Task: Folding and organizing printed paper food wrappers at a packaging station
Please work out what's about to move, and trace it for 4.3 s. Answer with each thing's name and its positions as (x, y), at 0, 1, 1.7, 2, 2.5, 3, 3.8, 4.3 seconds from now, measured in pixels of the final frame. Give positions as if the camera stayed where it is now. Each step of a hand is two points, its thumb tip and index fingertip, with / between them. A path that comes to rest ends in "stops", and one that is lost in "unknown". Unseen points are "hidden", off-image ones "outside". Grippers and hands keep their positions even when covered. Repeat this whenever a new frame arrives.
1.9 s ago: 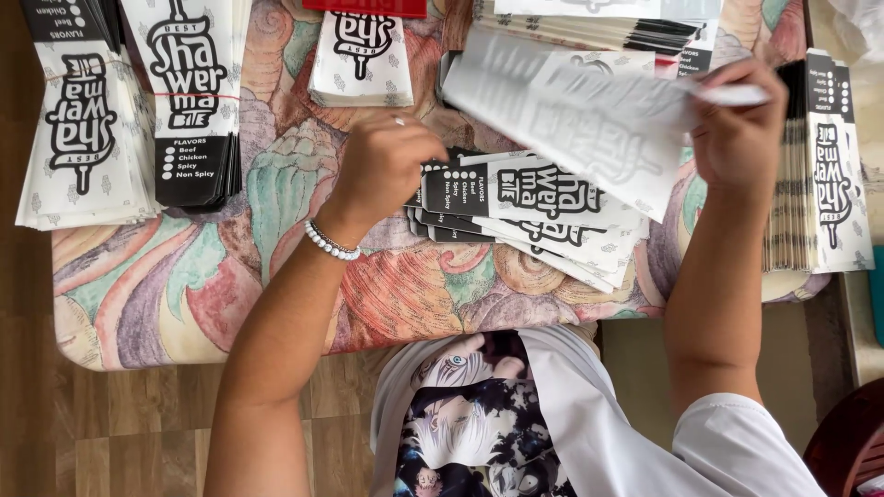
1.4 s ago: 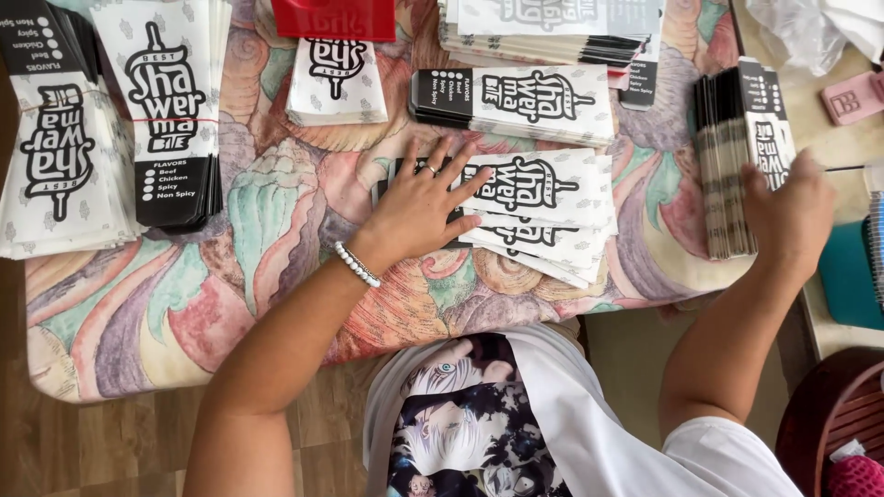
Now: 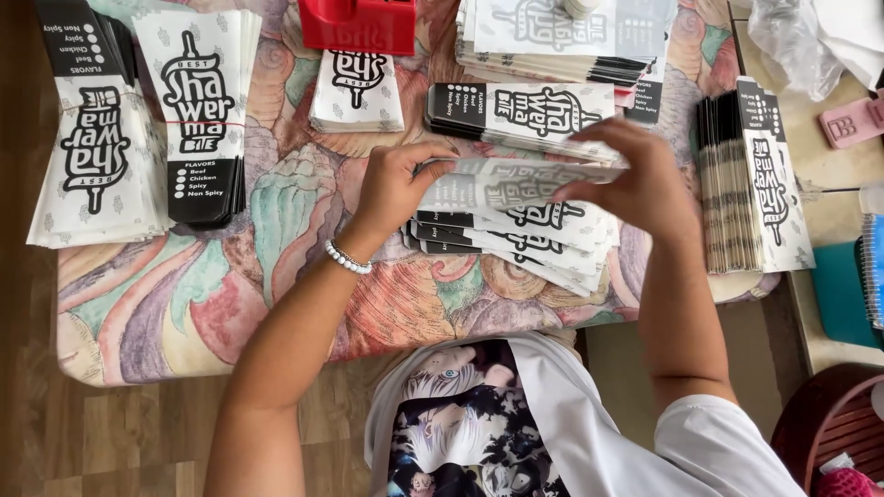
stack of printed shawarma wrappers: (514, 229) (514, 229) (514, 229) (514, 229) (514, 229) (518, 217) (555, 210) (555, 136)
printed paper wrapper: (514, 185) (574, 184) (600, 181) (614, 185) (581, 183) hidden hidden hidden
left hand: (454, 159)/(458, 156) (447, 169)/(440, 153) (480, 183)/(460, 115) (463, 171)/(466, 164) (446, 200)/(417, 185) (481, 254)/(495, 168) (489, 243)/(519, 154) (464, 166)/(492, 63)
right hand: (552, 203)/(569, 142) (685, 169)/(690, 163) (676, 167)/(699, 143) (719, 162)/(729, 145) (661, 192)/(651, 185) (517, 193)/(502, 147) (529, 205)/(511, 181) (531, 110)/(527, 92)

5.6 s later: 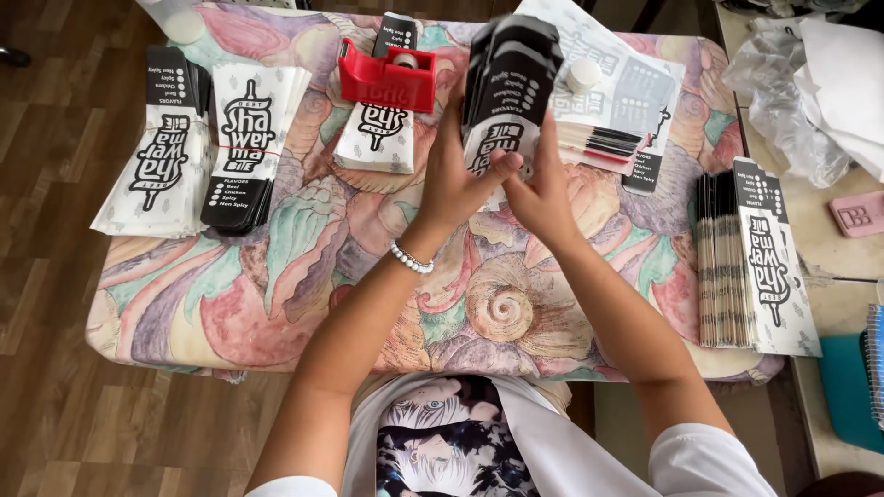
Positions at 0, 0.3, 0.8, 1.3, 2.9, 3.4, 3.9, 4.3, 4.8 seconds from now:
stack of printed shawarma wrappers: (506, 110) (518, 117) (518, 130) (509, 128) (509, 134) (512, 129) (518, 132) (514, 138) (513, 138)
left hand: (518, 158)/(464, 74) (508, 161)/(464, 95) (518, 190)/(460, 99) (513, 179)/(442, 99) (500, 191)/(462, 127) (513, 198)/(459, 114) (500, 183)/(470, 130) (495, 185)/(465, 122) (493, 185)/(463, 126)
right hand: (494, 151)/(530, 96) (523, 168)/(522, 138) (512, 183)/(529, 129) (537, 205)/(514, 159) (625, 109)/(602, 53) (588, 124)/(542, 95) (537, 195)/(514, 175) (553, 191)/(526, 190) (545, 191)/(513, 152)

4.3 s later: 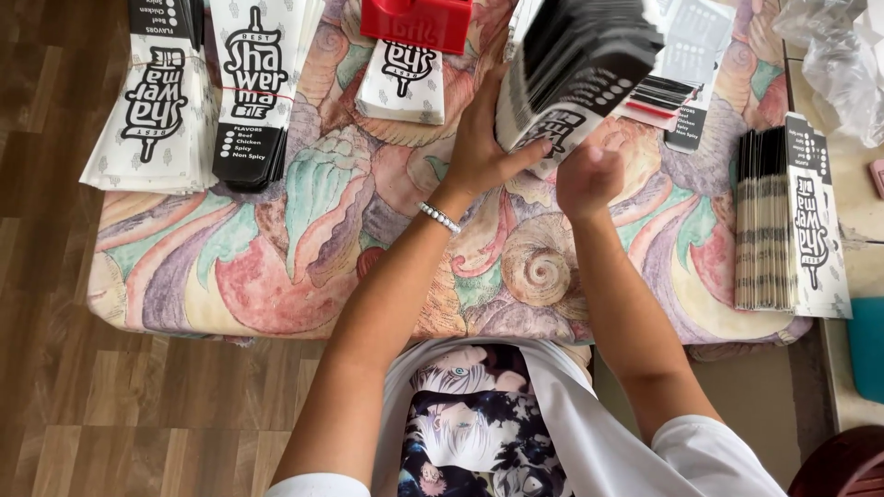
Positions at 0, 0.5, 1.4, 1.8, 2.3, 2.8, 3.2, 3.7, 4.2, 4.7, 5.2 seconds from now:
stack of printed shawarma wrappers: (573, 80) (572, 81) (588, 73) (591, 79) (587, 80) (590, 94) (590, 95) (590, 90) (552, 102) (583, 192) (573, 189)
left hand: (548, 136)/(516, 60) (545, 136)/(512, 66) (549, 145)/(513, 90) (544, 140)/(520, 104) (550, 142)/(537, 106) (574, 146)/(528, 72) (578, 142)/(538, 110) (574, 134)/(543, 123) (565, 154)/(545, 138) (510, 224)/(519, 141) (489, 209)/(500, 166)
right hand: (607, 143)/(576, 142) (600, 143)/(565, 97) (529, 91)/(687, 43) (623, 133)/(629, 133) (578, 147)/(572, 148) (612, 153)/(585, 98) (600, 154)/(581, 110) (580, 146)/(577, 114) (573, 129)/(563, 97) (592, 172)/(556, 162) (595, 236)/(572, 140)

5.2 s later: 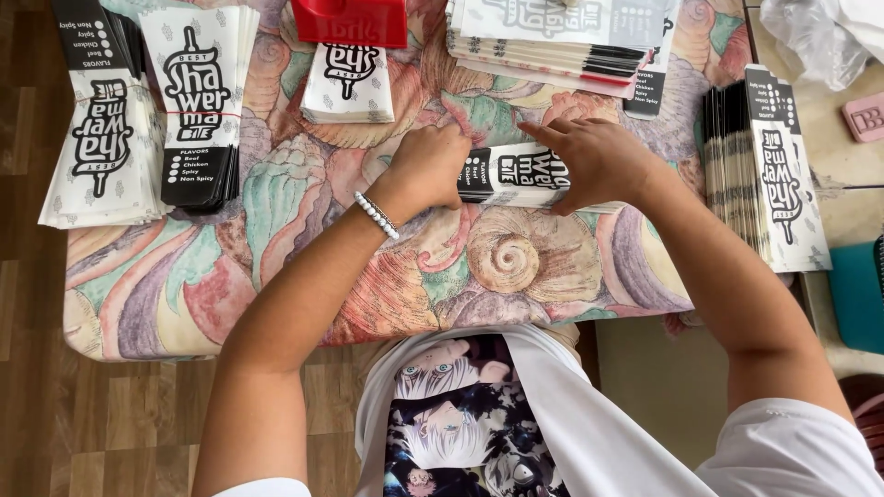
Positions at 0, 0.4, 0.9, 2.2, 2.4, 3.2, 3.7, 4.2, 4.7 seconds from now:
left hand: (452, 205)/(459, 160) (450, 202)/(456, 161) (450, 201)/(451, 160) (469, 203)/(478, 138) (476, 205)/(479, 165) (470, 204)/(466, 179) (472, 206)/(465, 182) (471, 203)/(465, 181) (479, 206)/(478, 161)
right hand: (558, 221)/(524, 126) (559, 215)/(522, 126) (561, 214)/(523, 124) (484, 203)/(492, 165) (487, 201)/(494, 169) (495, 210)/(482, 148) (494, 201)/(492, 152) (494, 203)/(489, 150) (489, 205)/(497, 181)

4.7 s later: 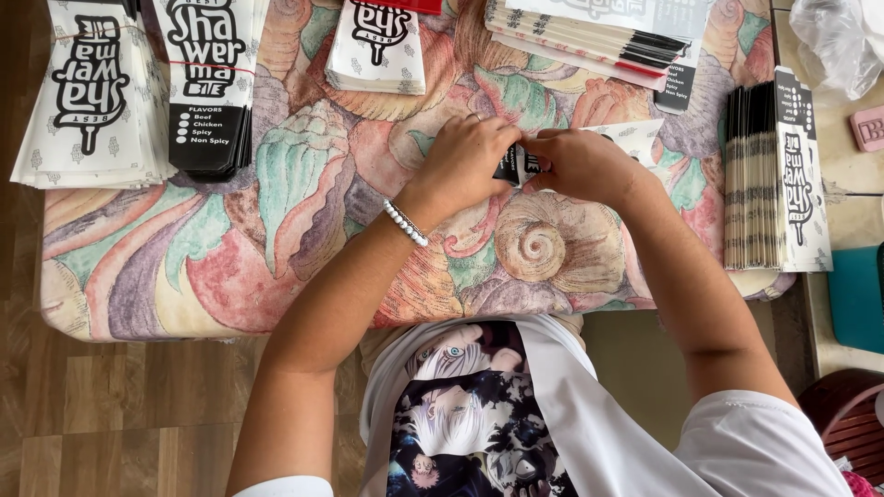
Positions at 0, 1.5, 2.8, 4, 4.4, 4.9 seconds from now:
left hand: (511, 191)/(515, 143) (501, 179)/(528, 165) (561, 181)/(580, 138) (516, 202)/(517, 150) (471, 202)/(473, 135) (477, 191)/(482, 149)
right hand: (521, 191)/(529, 166) (585, 201)/(585, 124) (591, 202)/(596, 115) (582, 203)/(578, 122) (617, 207)/(703, 91) (613, 207)/(674, 108)

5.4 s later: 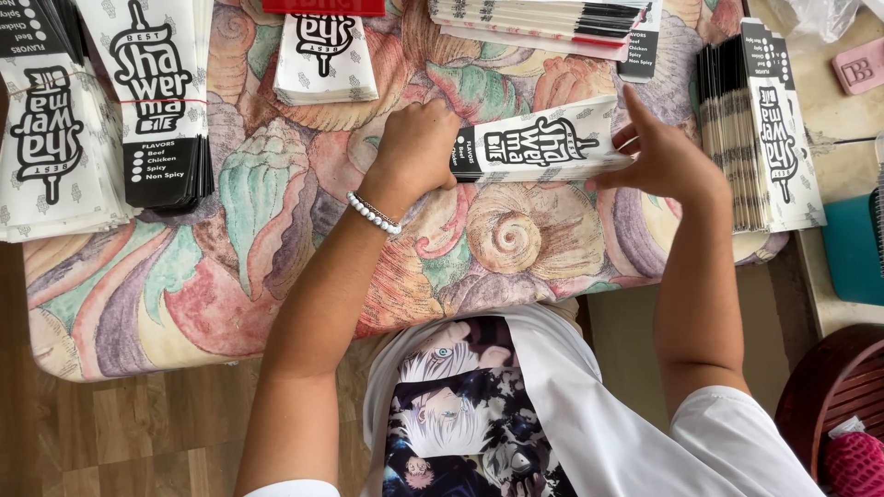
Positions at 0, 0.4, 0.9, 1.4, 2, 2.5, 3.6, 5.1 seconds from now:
left hand: (449, 187)/(443, 142) (448, 188)/(442, 144) (449, 190)/(447, 141) (489, 158)/(501, 119) (488, 173)/(488, 127) (488, 172)/(489, 130) (483, 184)/(477, 160) (435, 181)/(439, 150)
right hand: (593, 185)/(629, 82) (512, 178)/(510, 132) (494, 185)/(488, 126) (491, 187)/(507, 162) (537, 191)/(529, 120) (590, 187)/(575, 95) (590, 184)/(564, 105) (547, 159)/(550, 95)

